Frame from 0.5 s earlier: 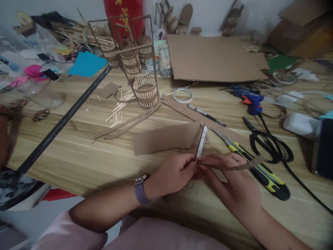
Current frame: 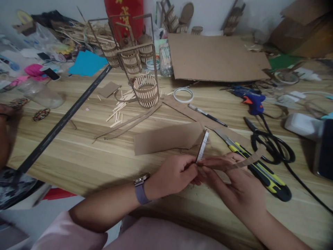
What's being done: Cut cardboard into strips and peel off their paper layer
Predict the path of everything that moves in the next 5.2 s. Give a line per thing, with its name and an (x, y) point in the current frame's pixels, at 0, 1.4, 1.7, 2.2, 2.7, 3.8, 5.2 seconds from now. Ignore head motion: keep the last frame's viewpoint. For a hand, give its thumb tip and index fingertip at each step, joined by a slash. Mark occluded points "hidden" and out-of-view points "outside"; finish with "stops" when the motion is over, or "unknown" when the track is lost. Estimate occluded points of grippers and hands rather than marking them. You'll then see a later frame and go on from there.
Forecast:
narrow corrugated cardboard strip: (198, 161) (195, 173) (194, 175) (194, 175) (197, 178) (198, 180) (201, 189)
thin brown paper layer: (245, 163) (247, 164) (239, 157) (242, 156) (257, 166) (260, 175) (274, 176)
left hand: (200, 167)/(203, 175) (201, 170)/(203, 173) (199, 172)/(201, 174) (203, 170)/(201, 176) (213, 168)/(203, 177) (211, 166)/(202, 178) (216, 174)/(205, 183)
right hand: (205, 168)/(201, 167) (205, 167)/(202, 170) (207, 164)/(203, 164) (211, 161)/(207, 162) (211, 165)/(208, 166) (211, 166)/(209, 168) (213, 163)/(212, 166)

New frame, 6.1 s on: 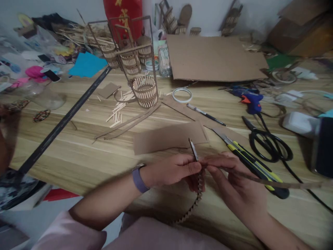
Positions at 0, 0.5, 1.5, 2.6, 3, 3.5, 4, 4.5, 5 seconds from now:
narrow corrugated cardboard strip: (200, 190) (202, 194) (206, 207) (209, 217) (212, 223) (209, 222) (215, 228) (211, 230) (204, 226)
thin brown paper layer: (268, 183) (271, 174) (275, 169) (276, 183) (276, 172) (275, 190) (277, 180) (276, 172) (279, 190)
left hand: (208, 165)/(202, 177) (211, 168)/(203, 179) (213, 175)/(202, 189) (210, 169)/(202, 185) (214, 178)/(204, 191) (208, 159)/(202, 175) (212, 174)/(202, 191) (208, 171)/(205, 181) (210, 165)/(202, 179)
right hand: (208, 165)/(206, 165) (214, 159)/(212, 163) (213, 161)/(212, 164) (209, 165)/(209, 168) (214, 162)/(216, 165) (207, 168)/(211, 168) (213, 165)/(212, 167) (217, 161)/(220, 163) (211, 163)/(209, 164)

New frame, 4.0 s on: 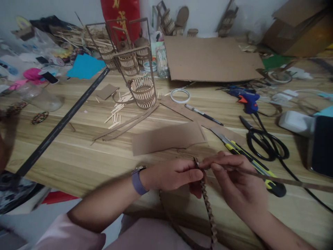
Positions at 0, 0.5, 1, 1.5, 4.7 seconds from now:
narrow corrugated cardboard strip: (213, 228) (209, 229) (202, 226) (196, 230) (135, 133)
thin brown paper layer: (273, 178) (273, 171) (275, 189) (273, 153) hidden
wide rectangular cardboard piece: (168, 138) (168, 138) (168, 138) (168, 138) (181, 135)
left hand: (209, 173)/(200, 191) (206, 171)/(203, 181) (208, 164)/(200, 179) (209, 171)/(201, 191) (180, 152)/(176, 136)
right hand: (211, 164)/(210, 166) (215, 160)/(218, 163) (209, 163)/(207, 164) (218, 150)/(215, 157) (278, 142)/(272, 141)

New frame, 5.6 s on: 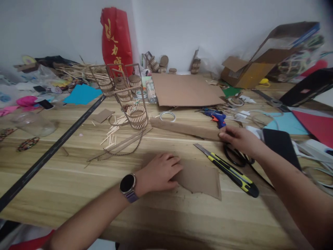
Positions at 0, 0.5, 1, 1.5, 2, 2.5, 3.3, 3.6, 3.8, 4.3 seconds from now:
narrow corrugated cardboard strip: (132, 152) (132, 152) (132, 152) (132, 152) (132, 152) (132, 152) (132, 152) (117, 151) (109, 147) (112, 147)
wide rectangular cardboard piece: (190, 175) (184, 176) (189, 174) (174, 172) (185, 167) (188, 166) (179, 168) stops
long flat cardboard strip: (187, 130) (183, 163) (190, 141) (196, 131) (187, 144) (185, 141) (180, 160) (179, 159) stops
left hand: (177, 183)/(180, 169) (177, 196)/(172, 199) (179, 190)/(173, 166) (173, 166)/(167, 167) (169, 187)/(167, 164) (174, 182)/(173, 160) (160, 175)/(165, 159) (155, 161)/(153, 148) (149, 151)/(146, 144) (158, 171)/(160, 155)
right hand: (215, 133)/(221, 139) (217, 175)/(220, 186) (222, 165)/(223, 174) (225, 164)/(228, 171) (221, 164)/(220, 171) (216, 159)/(215, 162) (209, 174)/(204, 161) (211, 167)/(205, 158) (210, 167)/(205, 158) (210, 172)/(205, 159)

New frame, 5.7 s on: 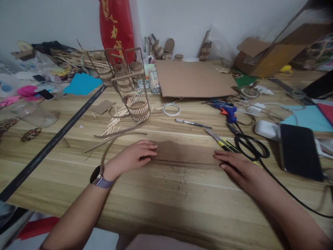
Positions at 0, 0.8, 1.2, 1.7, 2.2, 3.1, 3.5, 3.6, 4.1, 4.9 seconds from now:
long flat cardboard strip: (183, 153) (183, 154) (183, 154) (183, 154) (184, 154) (183, 154) (184, 154) (184, 154) (193, 152) (193, 151)
left hand: (150, 158)/(158, 155) (148, 158)/(157, 157) (148, 158)/(157, 158) (147, 159)/(158, 157) (146, 159)/(158, 157) (146, 159)/(159, 158) (151, 158)/(159, 160) (155, 158)/(164, 159) (185, 158)/(200, 159) (186, 159)/(201, 159)
right hand: (221, 164)/(212, 157) (222, 165)/(213, 158) (222, 165)/(213, 158) (222, 165)/(214, 159) (221, 166)/(214, 159) (221, 166)/(214, 160) (221, 165)/(213, 160) (222, 165)/(213, 160) (221, 165)/(213, 160) (199, 122)/(199, 124)

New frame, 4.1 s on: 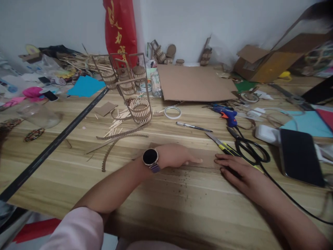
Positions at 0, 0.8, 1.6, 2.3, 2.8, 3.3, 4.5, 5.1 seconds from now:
long flat cardboard strip: (194, 155) (194, 155) (191, 155) (194, 154) (186, 157) (186, 157) (186, 158) (189, 155)
black and clear pen: (195, 127) (193, 122) (233, 174) (237, 179) (235, 178) (234, 177) (234, 176) (256, 173)
left hand: (186, 161)/(201, 162) (187, 162)/(202, 163) (188, 162)/(201, 161) (187, 162)/(200, 161) (170, 163)/(181, 154) (170, 162)/(181, 154) (173, 161)/(190, 158) (177, 159)/(193, 160)
right hand: (222, 169)/(214, 164) (200, 126)/(200, 127) (203, 168)/(206, 171) (215, 164)/(214, 161) (212, 167)/(210, 161) (211, 166)/(211, 161) (212, 165)/(210, 161) (229, 162)/(220, 150)

